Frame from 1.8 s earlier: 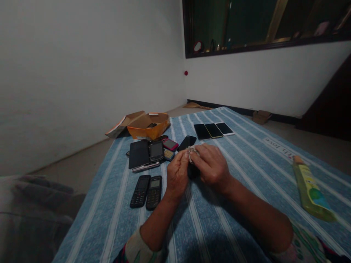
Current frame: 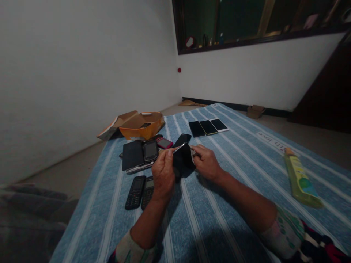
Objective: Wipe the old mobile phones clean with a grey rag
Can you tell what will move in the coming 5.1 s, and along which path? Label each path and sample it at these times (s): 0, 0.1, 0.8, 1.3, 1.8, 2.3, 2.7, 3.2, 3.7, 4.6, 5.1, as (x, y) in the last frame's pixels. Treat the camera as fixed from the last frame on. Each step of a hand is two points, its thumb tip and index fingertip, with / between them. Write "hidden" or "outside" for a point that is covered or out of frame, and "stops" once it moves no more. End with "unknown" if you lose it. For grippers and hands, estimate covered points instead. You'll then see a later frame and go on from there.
black smartphone: (182, 160) (181, 160) (188, 159) (193, 162) (200, 163) (201, 163) (200, 162) (200, 157) (200, 157) (200, 158) (198, 162)
grey rag: (193, 154) (195, 156) (200, 159) (205, 157) (210, 153) (205, 153) (202, 153) (192, 158) (196, 160) (193, 168) (205, 152)
left hand: (172, 150)/(176, 151) (170, 149)/(175, 150) (179, 153)/(185, 151) (187, 159)/(193, 153) (190, 167)/(195, 163) (191, 167)/(195, 164) (190, 166)/(195, 165) (188, 164)/(193, 167) (188, 168)/(191, 162) (198, 176)/(194, 159) (198, 175)/(192, 159)
right hand: (196, 158)/(185, 154) (196, 160)/(186, 158) (197, 161)/(191, 158) (204, 163)/(199, 163) (213, 153)/(208, 158) (204, 158)/(201, 162) (206, 158)/(199, 151) (197, 170)/(190, 157) (195, 168)/(195, 157) (197, 170)/(189, 161) (207, 152)/(201, 148)

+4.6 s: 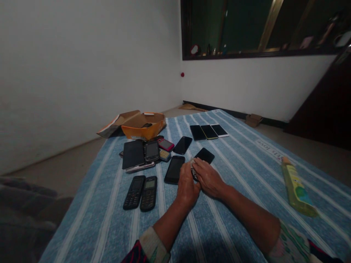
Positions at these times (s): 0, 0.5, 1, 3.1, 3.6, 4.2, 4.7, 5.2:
black smartphone: (201, 161) (198, 165) (200, 159) hidden (197, 166) (199, 170) (197, 164) (198, 167)
grey rag: (194, 170) (205, 155) (193, 167) (200, 155) (202, 158) (203, 160) (203, 156) (203, 156)
right hand: (198, 172)/(190, 163) (208, 156)/(202, 151) (197, 171)/(188, 163) (200, 163)/(198, 156) (205, 163)/(198, 159) (207, 167)/(200, 163) (207, 161)/(201, 157) (207, 159)/(201, 155)

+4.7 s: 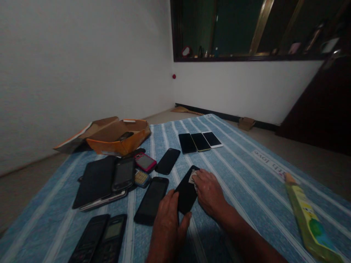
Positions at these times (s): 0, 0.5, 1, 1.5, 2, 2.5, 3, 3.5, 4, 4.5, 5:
black smartphone: (186, 190) (188, 194) (193, 186) (188, 193) (189, 192) (188, 194) (192, 186) (192, 187) (188, 195) stops
grey rag: (194, 178) (194, 177) (181, 192) (195, 174) (186, 182) (196, 176) (182, 193) (182, 190) (195, 176) stops
left hand: (184, 211)/(179, 194) (185, 216)/(180, 195) (186, 218)/(180, 196) (185, 217)/(180, 194) (185, 216)/(180, 193) (184, 217)/(180, 192) (184, 215)/(180, 191) (185, 214)/(180, 192) (184, 217)/(180, 193) stops
right hand: (198, 185)/(191, 179) (199, 181)/(192, 175) (192, 201)/(178, 194) (200, 178)/(192, 172) (188, 187)/(180, 181) (198, 184)/(194, 175) (189, 202)/(179, 190) (187, 198)/(175, 191) (200, 179)/(193, 176) stops

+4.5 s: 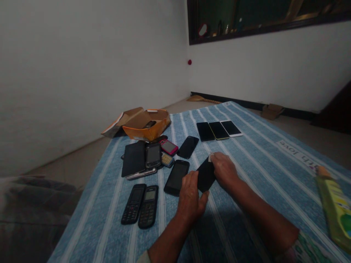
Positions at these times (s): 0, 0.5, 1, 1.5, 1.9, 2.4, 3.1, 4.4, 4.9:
black smartphone: (206, 175) (206, 175) (207, 173) (209, 170) (206, 173) (210, 168) (210, 169) stops
grey rag: (211, 159) (211, 159) (208, 164) (204, 170) (210, 162) (204, 178) (209, 176) (205, 177) (207, 174)
right hand: (217, 162)/(211, 161) (217, 163)/(210, 160) (211, 169)/(203, 164) (208, 177)/(199, 171) (213, 168)/(206, 163) (208, 192)/(196, 184) (205, 191)/(195, 190) (210, 186)/(200, 186) (214, 182)/(203, 178)

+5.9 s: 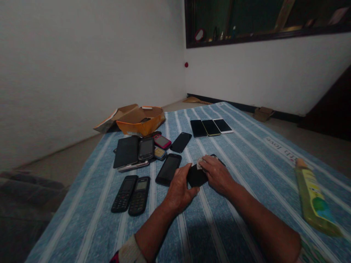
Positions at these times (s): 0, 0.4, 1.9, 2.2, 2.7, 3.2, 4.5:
black smartphone: (201, 171) (201, 172) (207, 169) (207, 169) (208, 168) (206, 169) (205, 170)
grey rag: (200, 164) (207, 158) (195, 173) (196, 170) (196, 169) (200, 170) (202, 169)
left hand: (195, 188)/(193, 164) (196, 188)/(193, 164) (198, 187)/(196, 166) (197, 186)/(196, 165) (197, 187)/(195, 165) (198, 187)/(197, 164) (198, 187)/(200, 168)
right hand: (208, 170)/(197, 165) (213, 163)/(206, 161) (197, 173)/(192, 170) (200, 172)/(196, 164) (198, 172)/(193, 171) (204, 171)/(197, 172) (205, 168)/(198, 172)

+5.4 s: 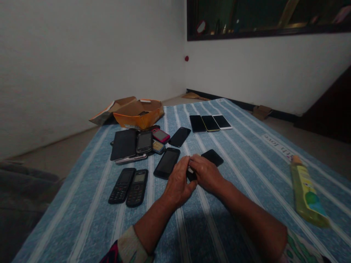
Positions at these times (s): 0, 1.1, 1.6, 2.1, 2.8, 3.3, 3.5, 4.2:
black smartphone: (206, 161) (201, 166) (200, 167) (203, 161) (206, 159) stops
grey rag: (191, 167) (205, 153) (206, 154) (206, 159) (202, 167) (202, 167) (203, 167) (209, 169)
left hand: (194, 179)/(192, 157) (195, 181)/(193, 161) (195, 181)/(194, 163) (197, 170)/(196, 156) (203, 175)/(205, 164) (202, 176)/(204, 159) (201, 176)/(204, 163) (202, 174)/(204, 167)
right hand: (192, 167)/(186, 167) (212, 156)/(206, 156) (212, 158)/(207, 157) (209, 166)/(206, 167) (208, 172)/(194, 168) (207, 173)/(195, 169) (207, 173)/(197, 172) (213, 156)/(208, 153)

